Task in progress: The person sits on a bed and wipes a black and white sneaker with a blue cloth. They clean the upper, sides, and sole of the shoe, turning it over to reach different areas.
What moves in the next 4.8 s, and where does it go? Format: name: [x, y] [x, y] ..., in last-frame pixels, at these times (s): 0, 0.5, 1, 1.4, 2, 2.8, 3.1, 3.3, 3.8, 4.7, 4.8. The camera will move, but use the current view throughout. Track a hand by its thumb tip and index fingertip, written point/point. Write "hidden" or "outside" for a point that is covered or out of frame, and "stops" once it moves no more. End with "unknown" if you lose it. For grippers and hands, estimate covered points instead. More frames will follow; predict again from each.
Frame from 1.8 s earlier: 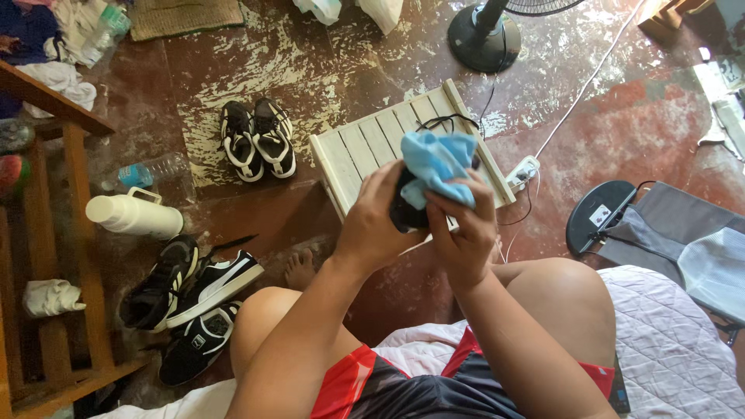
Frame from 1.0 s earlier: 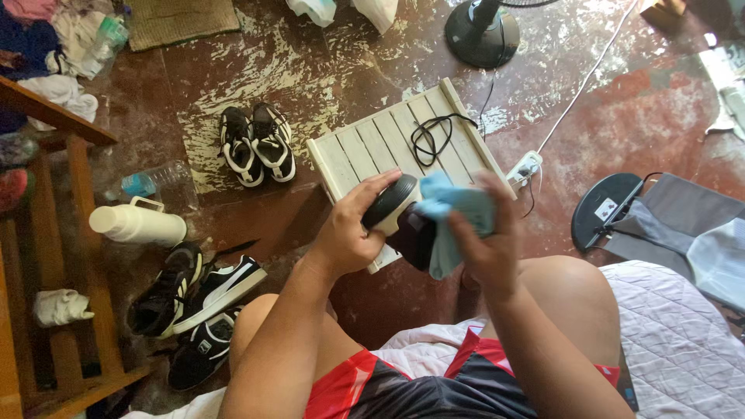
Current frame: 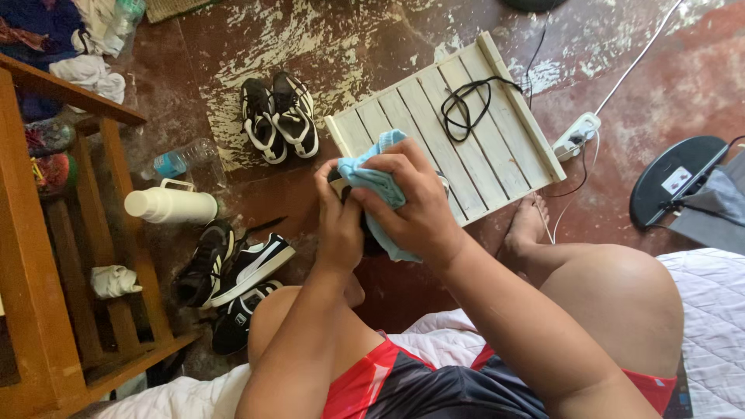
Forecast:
black sneaker with white stripes: [378, 212] [370, 202] [373, 196] [373, 206] [367, 201] [381, 214] [378, 210] [379, 214] [394, 216] [406, 262] [414, 257]
light blue cloth: [376, 184] [411, 180] [442, 183] [383, 169] [402, 171] [369, 148] [326, 163] [323, 193] [410, 200] [448, 226] [439, 243]
left hand: [356, 185]/[343, 163] [357, 192]/[326, 162] [348, 186]/[320, 159] [347, 187]/[327, 163] [315, 171]/[319, 164] [342, 192]/[330, 168] [336, 199]/[328, 183] [343, 200]/[333, 182] [381, 210]/[356, 172] [413, 289]/[356, 249] [417, 290]/[362, 251]
right hand: [358, 190]/[368, 165] [408, 164]/[415, 156] [446, 167]/[452, 163] [373, 186]/[379, 169] [399, 203]/[395, 189] [357, 195]/[345, 176] [317, 221]/[310, 208] [317, 208]/[311, 193] [405, 204]/[406, 173] [446, 230]/[450, 214] [433, 255]/[435, 237]

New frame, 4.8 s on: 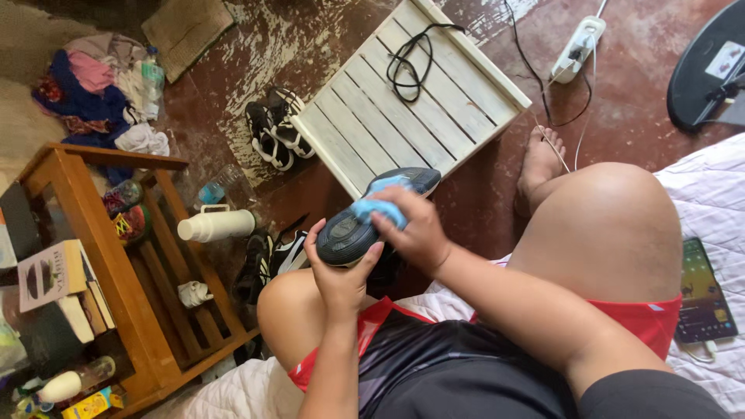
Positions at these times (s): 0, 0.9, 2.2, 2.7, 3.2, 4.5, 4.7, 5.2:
light blue cloth: [382, 204] [383, 172] [350, 252] [396, 154] [389, 159] [376, 162] [374, 167] [356, 250]
left hand: [378, 249]/[325, 224] [385, 257]/[326, 229] [380, 254]/[341, 228] [399, 261]/[332, 227] [408, 259]/[339, 230] [402, 260]/[340, 231] [401, 259]/[338, 228] [379, 246]/[346, 223]
right hand: [377, 215]/[377, 199] [379, 185]/[379, 169] [358, 273]/[336, 246] [390, 144]/[395, 128] [382, 164]/[391, 146] [369, 151]/[374, 140] [369, 169]/[373, 152] [363, 279]/[342, 253]

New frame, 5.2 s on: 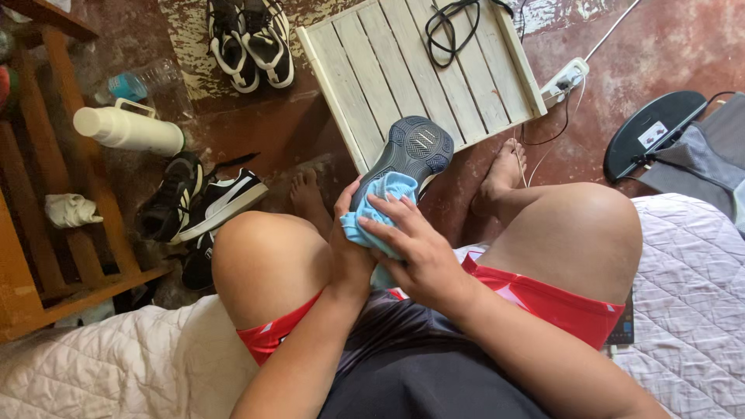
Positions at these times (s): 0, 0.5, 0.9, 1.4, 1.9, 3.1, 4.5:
light blue cloth: [378, 215] [410, 141] [411, 133] [384, 197] [416, 144] [413, 153] [412, 155]
left hand: [387, 217]/[354, 183] [410, 229]/[352, 182] [409, 230]/[352, 181] [398, 226]/[346, 183] [406, 227]/[345, 184] [400, 220]/[345, 184] [409, 230]/[352, 181]
right hand: [377, 250]/[364, 215] [406, 136]/[405, 117] [409, 119]/[411, 105] [385, 226]/[378, 195] [412, 139]/[414, 122] [411, 152]/[409, 144] [401, 168]/[397, 148]

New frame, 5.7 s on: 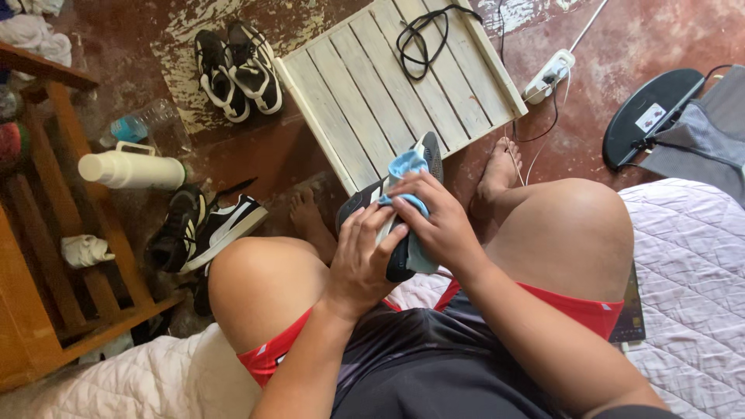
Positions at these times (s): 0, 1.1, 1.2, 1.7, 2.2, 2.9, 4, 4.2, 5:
black sneaker with white stripes: [387, 204] [393, 207] [392, 208] [391, 196] [393, 194] [401, 184] [395, 235] [393, 228] [403, 254]
light blue cloth: [406, 190] [420, 133] [422, 135] [391, 215] [429, 155] [430, 141] [409, 218] [418, 277] [343, 196]
left hand: [412, 252]/[402, 224] [405, 258]/[420, 238] [404, 256]/[417, 236] [389, 253]/[356, 205] [390, 248]/[347, 199] [415, 200]/[368, 139] [385, 222]/[375, 175] [361, 211]/[371, 169] [364, 225]/[357, 167]
right hand: [397, 202]/[394, 195] [421, 131]/[428, 124] [424, 134]/[427, 126] [393, 223]/[390, 193] [427, 143]/[429, 130] [434, 132]/[434, 122] [398, 257]/[379, 218] [409, 312]/[380, 287] [354, 178]/[326, 153]

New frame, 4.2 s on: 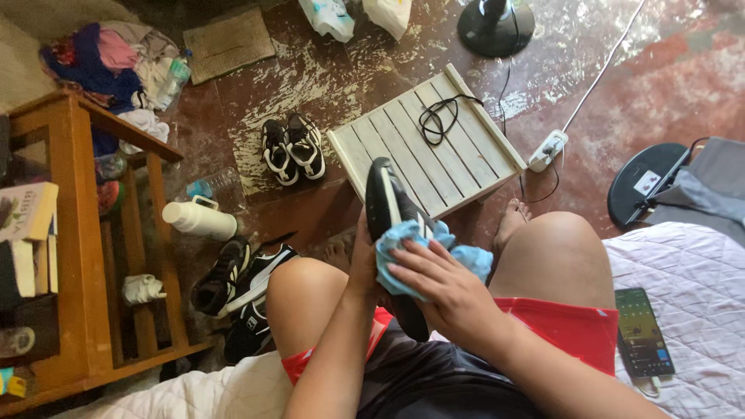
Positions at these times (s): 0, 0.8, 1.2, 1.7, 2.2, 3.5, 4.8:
black sneaker with white stripes: [402, 242] [410, 266] [403, 256] [372, 239] [375, 237] [382, 237] [401, 220]
light blue cloth: [419, 256] [365, 201] [366, 158] [379, 226] [382, 227] [397, 241] [393, 234]
left hand: [377, 223]/[385, 198] [379, 234]/[375, 200] [372, 235]/[365, 198] [349, 224]/[332, 200] [360, 220]/[347, 200] [359, 218]/[366, 199] [370, 220]/[407, 220]
right hand: [413, 290]/[390, 261] [373, 188]/[355, 170] [380, 147]/[371, 135] [396, 270]/[374, 243] [392, 246]/[375, 216] [408, 261]/[399, 246] [406, 261]/[403, 252]

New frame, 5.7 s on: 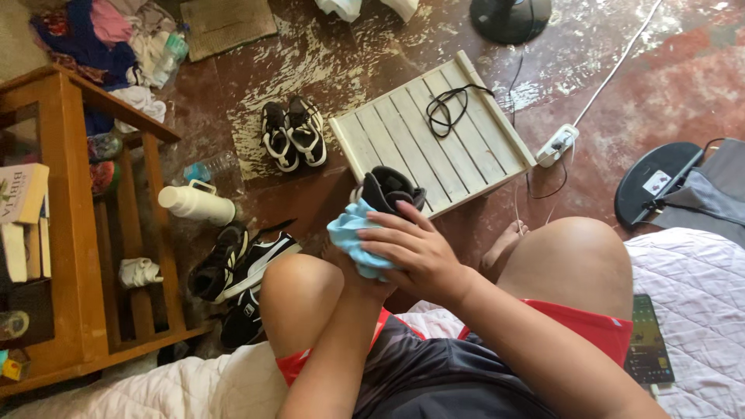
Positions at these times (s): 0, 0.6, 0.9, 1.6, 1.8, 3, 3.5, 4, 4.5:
black sneaker with white stripes: [384, 215] [391, 236] [382, 221] [368, 220] [386, 219] [365, 242] [372, 240] [396, 241] [382, 236]
light blue cloth: [360, 236] [376, 193] [362, 228] [347, 234] [376, 229] [361, 200] [386, 206] [404, 198] [397, 253]
left hand: [357, 228]/[380, 212] [366, 235]/[390, 221] [346, 225]/[373, 205] [337, 225]/[363, 205] [358, 224]/[386, 208] [347, 242]/[348, 233] [371, 252]/[351, 230] [395, 257]/[370, 228] [378, 260]/[361, 245]
right hand: [377, 262]/[364, 244] [368, 220]/[373, 211] [386, 251]/[373, 229] [384, 245]/[364, 226] [409, 232]/[397, 210] [385, 200]/[367, 173] [411, 202]/[393, 193] [427, 204]/[415, 193] [392, 306]/[395, 261]

